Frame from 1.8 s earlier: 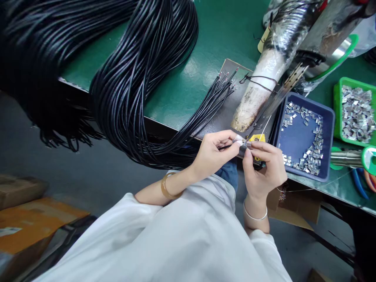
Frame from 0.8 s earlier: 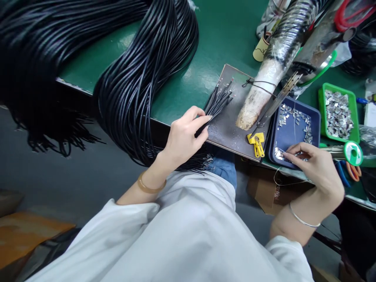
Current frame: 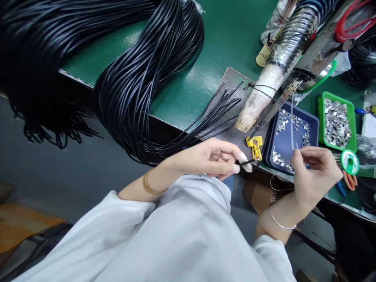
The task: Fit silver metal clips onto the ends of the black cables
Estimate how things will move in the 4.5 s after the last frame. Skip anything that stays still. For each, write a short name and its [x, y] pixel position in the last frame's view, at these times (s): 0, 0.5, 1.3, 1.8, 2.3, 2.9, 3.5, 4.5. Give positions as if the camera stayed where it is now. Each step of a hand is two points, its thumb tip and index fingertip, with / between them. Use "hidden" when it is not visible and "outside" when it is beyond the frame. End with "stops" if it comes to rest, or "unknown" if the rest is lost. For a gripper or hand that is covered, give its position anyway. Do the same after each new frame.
black cable: [242, 163] [230, 151] [236, 156] [228, 152] [229, 153] [227, 153] [230, 156] [226, 148]
silver metal clip: [295, 150] [252, 150] [248, 156] [247, 155] [247, 155] [246, 152] [245, 151] [245, 149]
thin solder wire: [292, 127] [263, 135] [261, 135] [255, 134] [253, 135] [257, 138] [256, 135] [254, 136]
left hand: [242, 172]/[241, 165] [247, 153]/[246, 154] [245, 158]/[246, 161] [248, 161]/[243, 160] [249, 165]/[242, 162] [245, 157]/[243, 157] [241, 155]/[242, 157] [247, 153]/[238, 153]
right hand: [292, 151]/[300, 155] [254, 154]/[254, 153] [250, 156]/[250, 156] [249, 155]/[249, 153] [247, 158]/[249, 155] [262, 155]/[264, 155] [246, 154]/[247, 151] [250, 158]/[252, 158]

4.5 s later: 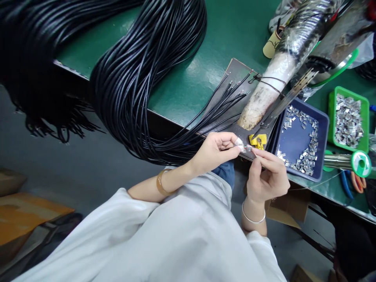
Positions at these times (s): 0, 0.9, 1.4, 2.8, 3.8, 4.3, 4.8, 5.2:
black cable: [228, 146] [231, 142] [231, 140] [233, 139] [233, 141] stops
silver metal clip: [248, 148] [250, 141] stops
thin solder wire: [258, 135] [260, 129] [261, 128] stops
left hand: [250, 153]/[241, 153] [253, 144]/[248, 146] [249, 143]/[249, 145] [249, 145]/[249, 143] [249, 147]/[249, 144] stops
right hand: [253, 158]/[255, 158] [250, 151]/[252, 155] [248, 151]/[250, 156] [252, 149]/[253, 150] [251, 150]/[253, 151] [249, 152]/[252, 155] [251, 150]/[253, 150] [251, 149]/[253, 150]

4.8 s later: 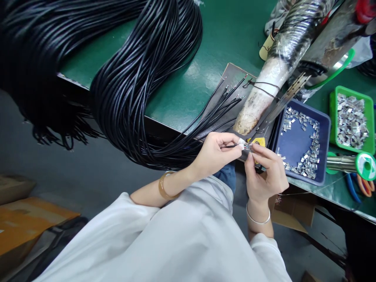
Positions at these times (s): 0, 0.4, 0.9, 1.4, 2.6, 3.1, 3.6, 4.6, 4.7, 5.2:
black cable: [230, 146] [229, 147] [228, 153] [227, 157] [229, 147] [228, 148] [223, 170] hidden hidden hidden
black cable: hidden hidden hidden hidden hidden hidden hidden [240, 170] [230, 156] [226, 150]
silver metal clip: [247, 146] [248, 147] [248, 152] [245, 155] [249, 146] [246, 148] [237, 173] hidden hidden hidden
thin solder wire: [259, 132] [259, 131] [262, 135] [259, 139] [262, 133] [264, 134] [297, 135] [297, 132] [297, 132] [277, 186]
left hand: [246, 148]/[244, 151] [246, 150]/[247, 151] [245, 157]/[242, 158] [241, 158]/[243, 160] [249, 147]/[244, 149] [245, 151]/[242, 153] [232, 173]/[234, 171] [250, 179]/[252, 180] [243, 163]/[247, 162] [242, 155]/[241, 156]
right hand: [248, 154]/[251, 155] [249, 154]/[250, 155] [256, 159]/[259, 159] [243, 159]/[244, 160] [248, 152]/[249, 151] [249, 160]/[251, 161] [297, 165]/[305, 166] [282, 162]/[289, 162] [283, 161]/[289, 162] [287, 158]/[294, 164]

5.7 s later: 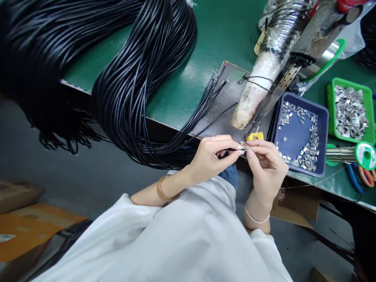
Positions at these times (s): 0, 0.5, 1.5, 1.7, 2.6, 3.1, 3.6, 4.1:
black cable: [228, 150] [224, 146] [228, 142] [229, 140] [229, 139] [229, 139] [229, 141] [224, 145]
silver metal clip: [246, 149] [244, 149] [245, 141] [247, 140] [246, 141] stops
thin solder wire: [257, 132] [255, 136] [265, 136] [252, 133] stops
left hand: [242, 154]/[243, 154] [244, 149]/[243, 153] [244, 144]/[243, 145] [245, 141]/[244, 142] [244, 141]/[243, 142] [245, 142]/[243, 142] [244, 144]/[243, 143] [241, 146]/[238, 148]
right hand: [247, 151]/[248, 151] [262, 155]/[261, 150] [247, 151]/[248, 155] [248, 149]/[251, 151] [249, 148]/[250, 148] [248, 149]/[250, 150] [249, 149]/[252, 151] [247, 148]/[248, 149]

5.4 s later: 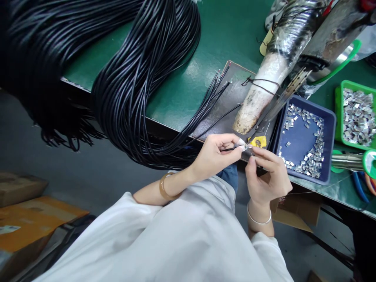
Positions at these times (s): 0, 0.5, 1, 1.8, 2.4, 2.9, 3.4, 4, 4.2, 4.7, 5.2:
black cable: [229, 149] [229, 158] [227, 152] [227, 151] [229, 147] [229, 149] [225, 169] hidden hidden hidden hidden
black cable: [225, 114] [225, 114] [225, 114] [225, 114] [225, 114] [225, 114] [225, 114] [214, 139] [231, 157] [226, 152] [229, 154]
silver metal clip: [248, 147] [242, 158] [245, 154] [247, 150] [250, 145] [249, 148] [238, 174] hidden hidden hidden hidden
silver metal clip: hidden hidden hidden hidden hidden hidden hidden hidden [290, 146] [249, 150] [248, 153]
thin solder wire: [265, 132] [273, 142] [277, 155] [270, 137] [272, 134] [271, 134] [306, 129] [312, 121] [310, 120] [269, 133] [264, 135]
left hand: [245, 151]/[244, 152] [244, 168]/[248, 159] [247, 159]/[240, 157] [244, 151]/[241, 155] [248, 146]/[242, 149] [245, 147]/[242, 151] [236, 171]/[241, 169] [226, 149]/[226, 141] [242, 167]/[241, 162] [246, 157]/[243, 159] [244, 157]/[245, 158]
right hand: [250, 156]/[252, 159] [244, 163]/[243, 162] [267, 160]/[268, 162] [262, 156]/[266, 152] [249, 151]/[252, 153] [248, 153]/[251, 158] [313, 165]/[325, 157] [289, 148]/[294, 151] [292, 147]/[296, 151] [249, 155]/[249, 154] [252, 157]/[250, 154]

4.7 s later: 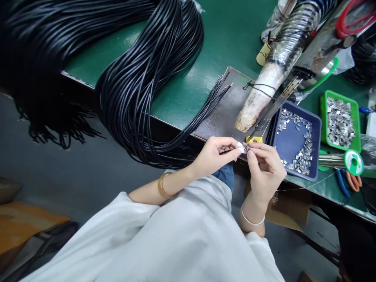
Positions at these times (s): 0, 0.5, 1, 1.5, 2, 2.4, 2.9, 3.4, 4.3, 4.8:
black cable: [227, 150] [230, 151] [232, 156] [225, 146] [227, 144] [228, 142] [229, 142] [228, 143] [228, 142] [228, 145]
silver metal clip: [248, 147] [247, 150] [247, 157] [243, 148] [246, 144] stops
thin solder wire: [266, 132] [262, 134] [262, 133] [266, 133] [267, 135] [257, 131] stops
left hand: [246, 154]/[243, 155] [243, 154]/[244, 155] [242, 157]/[241, 161] [244, 150]/[242, 151] [245, 148]/[244, 150] [245, 144]/[247, 145] [244, 145]/[245, 146] [243, 148]/[244, 150] [243, 144]/[244, 145] [244, 148]/[246, 148]
right hand: [249, 152]/[248, 151] [250, 154]/[249, 151] [248, 157]/[248, 158] [261, 158]/[262, 155] [248, 153]/[249, 155] [248, 148]/[250, 148] [249, 148]/[251, 148] [251, 150]/[252, 150] stops

